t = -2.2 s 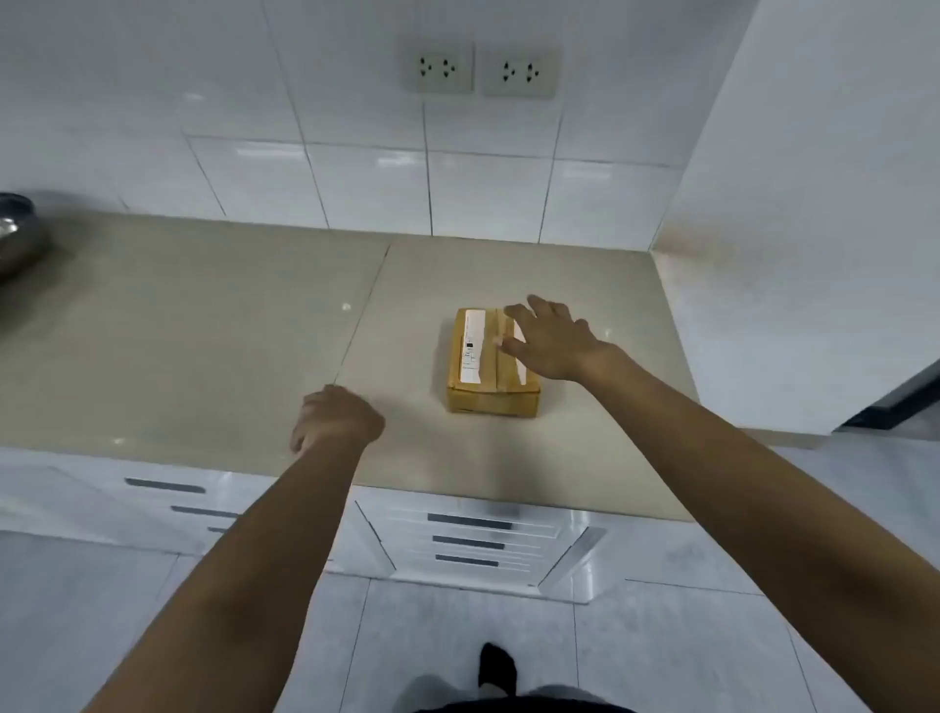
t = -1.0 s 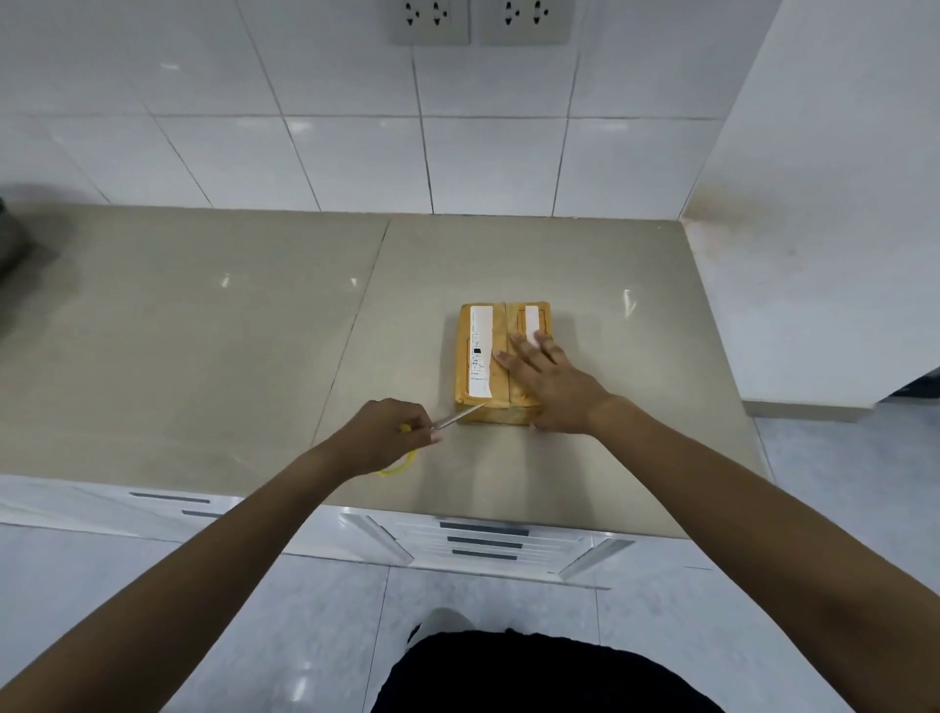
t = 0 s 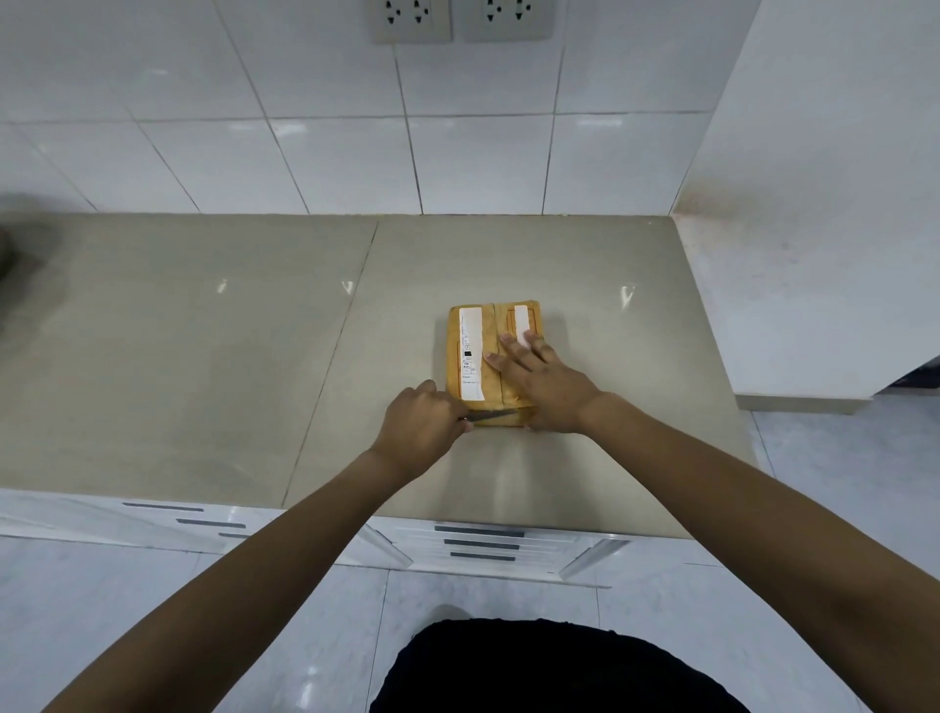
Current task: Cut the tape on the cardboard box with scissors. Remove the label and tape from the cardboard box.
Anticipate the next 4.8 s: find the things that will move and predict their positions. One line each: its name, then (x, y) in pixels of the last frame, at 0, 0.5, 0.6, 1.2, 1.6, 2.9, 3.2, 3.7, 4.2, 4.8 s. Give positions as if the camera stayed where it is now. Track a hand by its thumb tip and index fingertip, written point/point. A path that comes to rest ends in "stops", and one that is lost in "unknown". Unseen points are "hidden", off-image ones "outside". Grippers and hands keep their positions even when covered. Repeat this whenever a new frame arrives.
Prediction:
brown cardboard box: (493, 363) (493, 363) (494, 363) (495, 363) (496, 366) (496, 357) (497, 355) (509, 368) stops
yellow-handled scissors: (473, 416) (437, 425) (432, 428) (478, 420) (417, 425) (395, 440) stops
strip of clear packing tape: (495, 340) (495, 340) (495, 340) (495, 340) (495, 340) (495, 340) (503, 339) (512, 348) (514, 334) (542, 301)
left hand: (473, 413)/(461, 408) (432, 424)/(420, 428) (438, 426)/(428, 430) (476, 423)/(470, 420) (402, 434)/(414, 415) (448, 382)/(465, 350) (449, 382)/(468, 349) (453, 390)/(473, 346) (545, 414)/(465, 363) (549, 410)/(509, 360)
right hand: (526, 418)/(493, 348) (528, 418)/(492, 347) (529, 419)/(492, 347) (530, 420)/(495, 348) (530, 419)/(498, 351) (474, 425)/(458, 411) (474, 401)/(458, 396) (496, 394)/(490, 395) (505, 363)/(500, 368) (572, 234)/(567, 244)

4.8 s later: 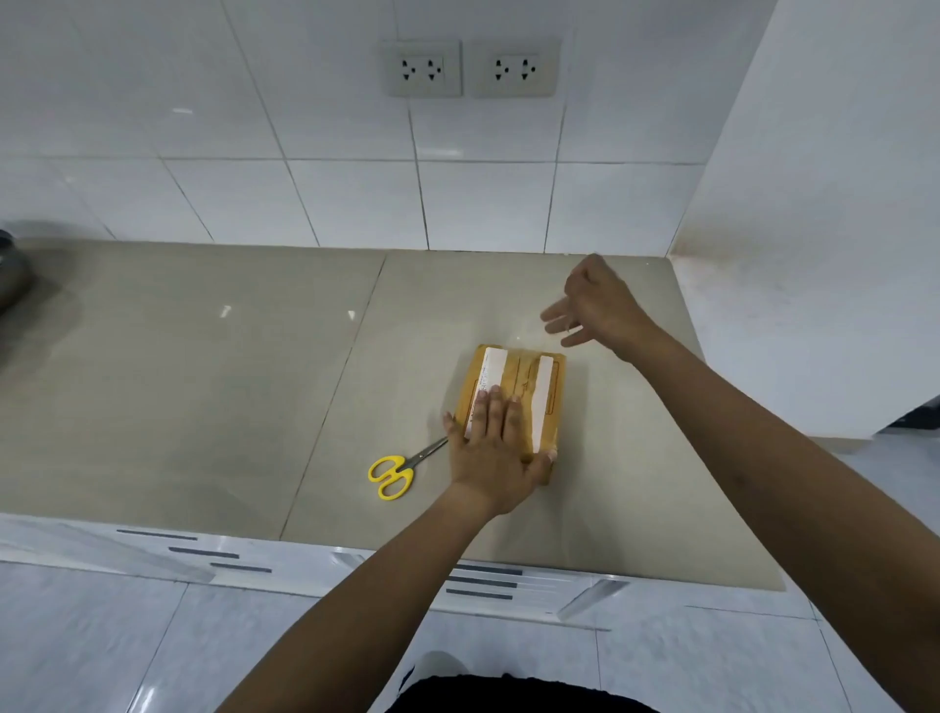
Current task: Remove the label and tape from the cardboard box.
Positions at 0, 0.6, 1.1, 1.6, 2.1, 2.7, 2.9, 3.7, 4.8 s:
brown cardboard box: (510, 406) (518, 400) (507, 413) (487, 396) stops
strip of clear packing tape: (543, 338) (563, 306) (573, 340) (589, 357) (727, 340) (561, 437) (566, 453) (607, 475) (613, 466)
left hand: (549, 447)/(511, 396) (554, 448)/(522, 393) (538, 451)/(536, 373) (547, 442)/(527, 368) (537, 443)/(521, 371) (543, 422)/(548, 430) (543, 453)/(546, 464) (598, 477)/(595, 487) (603, 420)/(628, 409)
right hand: (573, 278)/(568, 287) (608, 242)/(605, 233) (611, 263)/(610, 259) (664, 294)/(640, 307) (776, 334)/(747, 342) (575, 459)/(580, 458) (578, 458)/(583, 456) (627, 476)/(618, 476) (578, 555)/(580, 551)

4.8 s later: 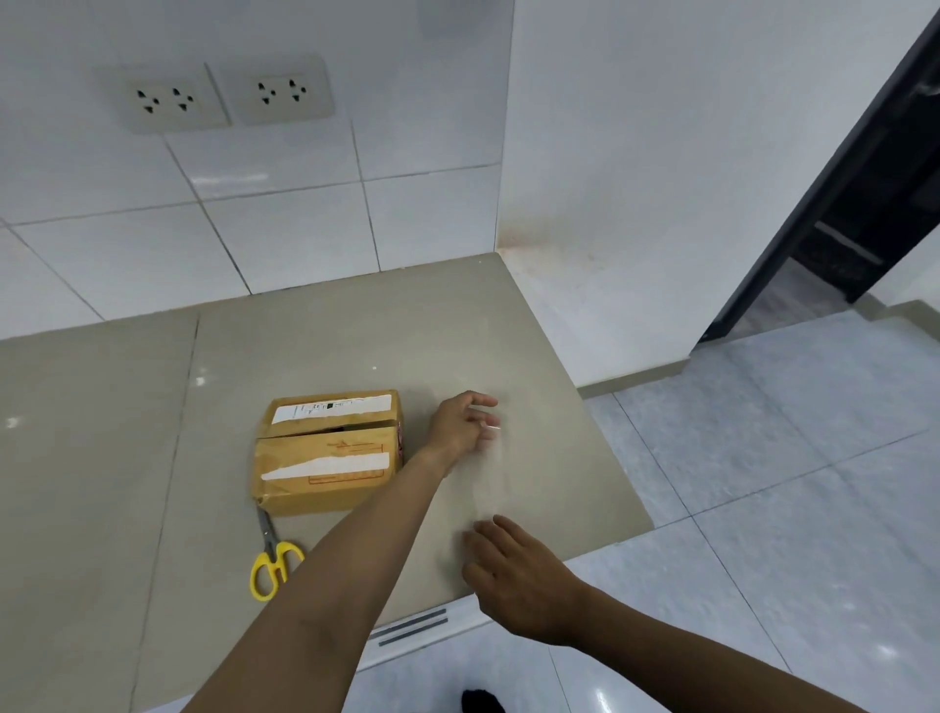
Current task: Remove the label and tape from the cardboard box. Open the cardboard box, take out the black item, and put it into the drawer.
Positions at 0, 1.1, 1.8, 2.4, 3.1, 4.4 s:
brown cardboard box: (329, 450) (329, 450) (315, 478) (298, 503) (330, 476) (338, 469)
strip of clear packing tape: (491, 473) (476, 494) hidden hidden hidden hidden
left hand: (473, 429)/(492, 410) (482, 482)/(497, 448) (265, 428)/(225, 429) (218, 461)/(234, 414) (282, 461)/(303, 459) (349, 549)/(298, 446)
right hand: (480, 575)/(481, 568) (466, 595)/(473, 576) (346, 487)/(340, 473) (352, 502)/(363, 493) (398, 430)/(399, 446) (386, 518)/(397, 438)

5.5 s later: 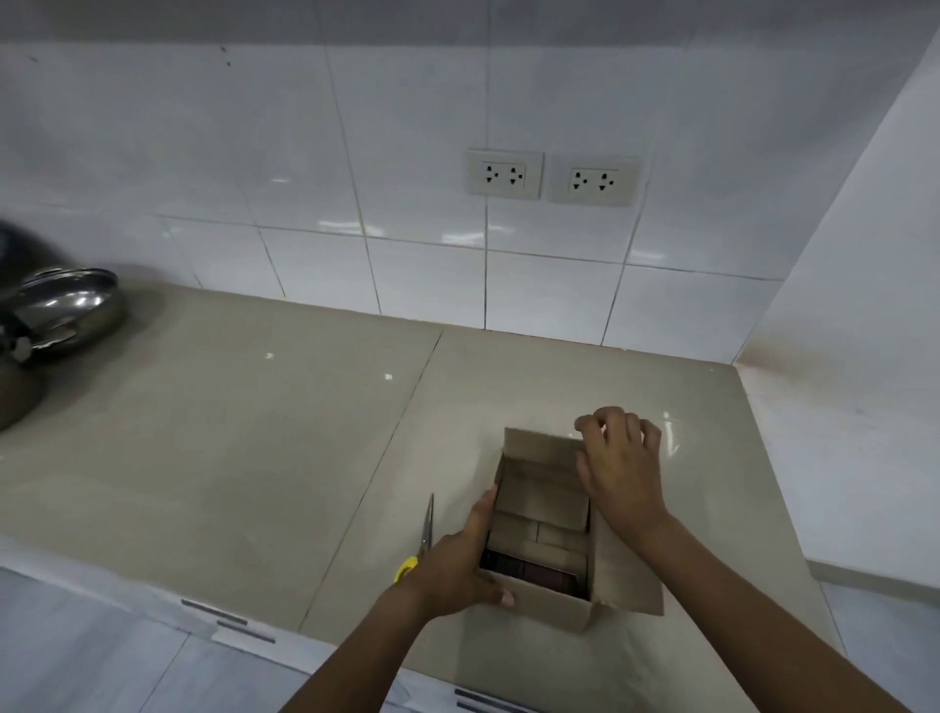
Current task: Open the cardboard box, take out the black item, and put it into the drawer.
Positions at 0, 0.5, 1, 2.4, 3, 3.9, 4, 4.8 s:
small black rectangular item: (532, 573) (532, 573) (511, 561) (521, 642) (515, 627) (511, 623) (510, 628) (510, 708)
white drawer with dark handle: (496, 703) (496, 703) (496, 703) (496, 703) (496, 703) (502, 704) (501, 709) outside
left hand: (517, 601)/(494, 484) (516, 596)/(494, 482) (515, 600)/(492, 483) outside (461, 693)/(504, 705) (471, 686)/(513, 703) (467, 692)/(511, 708) outside
right hand: (601, 454)/(590, 429) (550, 476)/(569, 469) (518, 564)/(524, 524) (526, 683)/(507, 619) (526, 666)/(499, 621) (523, 665)/(501, 622) (522, 671)/(497, 629) outside/(513, 706)

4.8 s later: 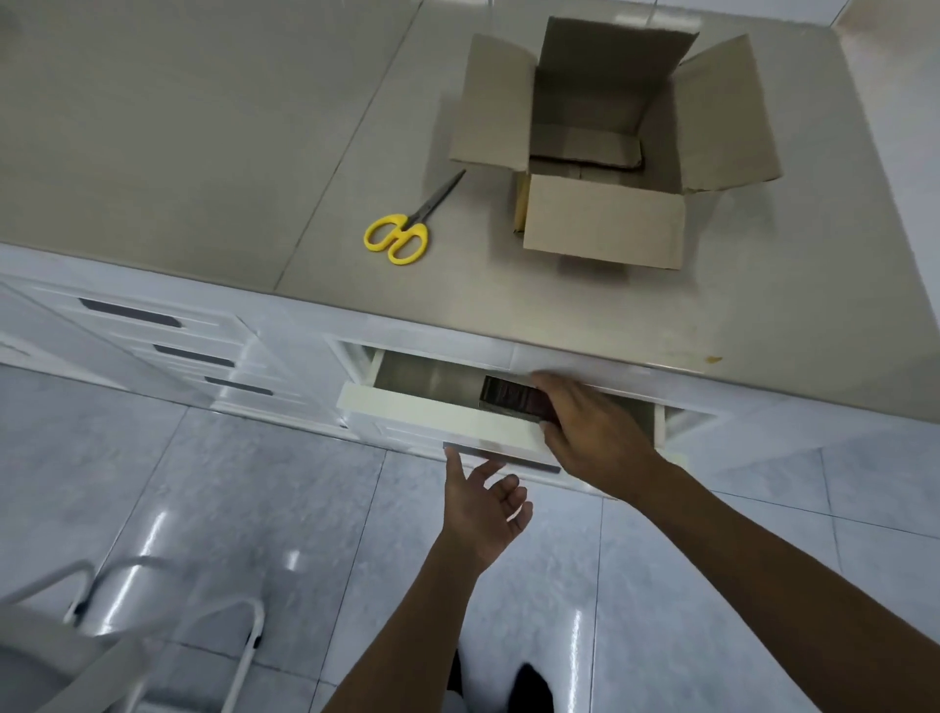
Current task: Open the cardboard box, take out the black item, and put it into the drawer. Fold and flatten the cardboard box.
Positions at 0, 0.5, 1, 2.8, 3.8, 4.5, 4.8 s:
brown cardboard box: (605, 144) (605, 144) (605, 144) (605, 144) (605, 144) outside (600, 47)
small black rectangular item: (526, 400) (522, 415) (520, 430) hidden hidden hidden hidden
white drawer with dark handle: (501, 438) (516, 379) stops
left hand: (459, 440)/(509, 466) (452, 462)/(507, 488) (444, 461)/(489, 476) (463, 370)/(495, 405) (483, 9)/(470, 34) outside (447, 61)/(451, 22)
right hand: (551, 424)/(536, 381) (559, 420)/(502, 401) (526, 416)/(504, 410) (528, 391)/(546, 307) outside/(824, 8) outside (732, 118)/(772, 93)

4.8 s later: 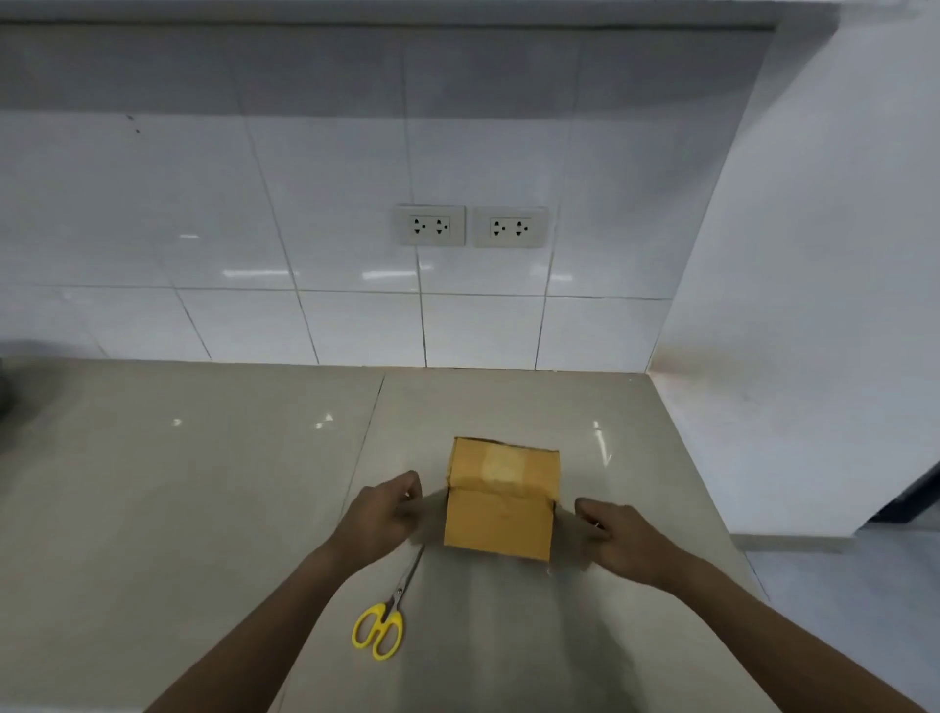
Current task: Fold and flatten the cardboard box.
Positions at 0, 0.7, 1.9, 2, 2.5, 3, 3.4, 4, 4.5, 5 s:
brown cardboard box: (501, 500) (494, 507) (506, 515) (505, 515) (504, 508) (511, 515) (513, 523) (512, 532) stops
strip of clear packing tape: (504, 463) (504, 463) (504, 463) (504, 463) (504, 463) (513, 498) (513, 511) (515, 503) (522, 490) (626, 383)
left hand: (407, 513)/(409, 509) (488, 454)/(482, 424) (496, 452)/(488, 430) (496, 453)/(490, 426) (485, 507)/(474, 447) (473, 568)/(453, 516) (499, 594)/(473, 506) (533, 568)/(476, 502) (540, 568)/(493, 505) (539, 567)/(513, 511)
right hand: (588, 542)/(603, 537) (516, 578)/(539, 561) (513, 457)/(518, 439) (513, 456)/(519, 441) (516, 462)/(516, 446) (503, 545)/(506, 542) (509, 573)/(516, 576) (507, 548)/(515, 552) (534, 432)/(534, 442) (642, 365)/(646, 371)

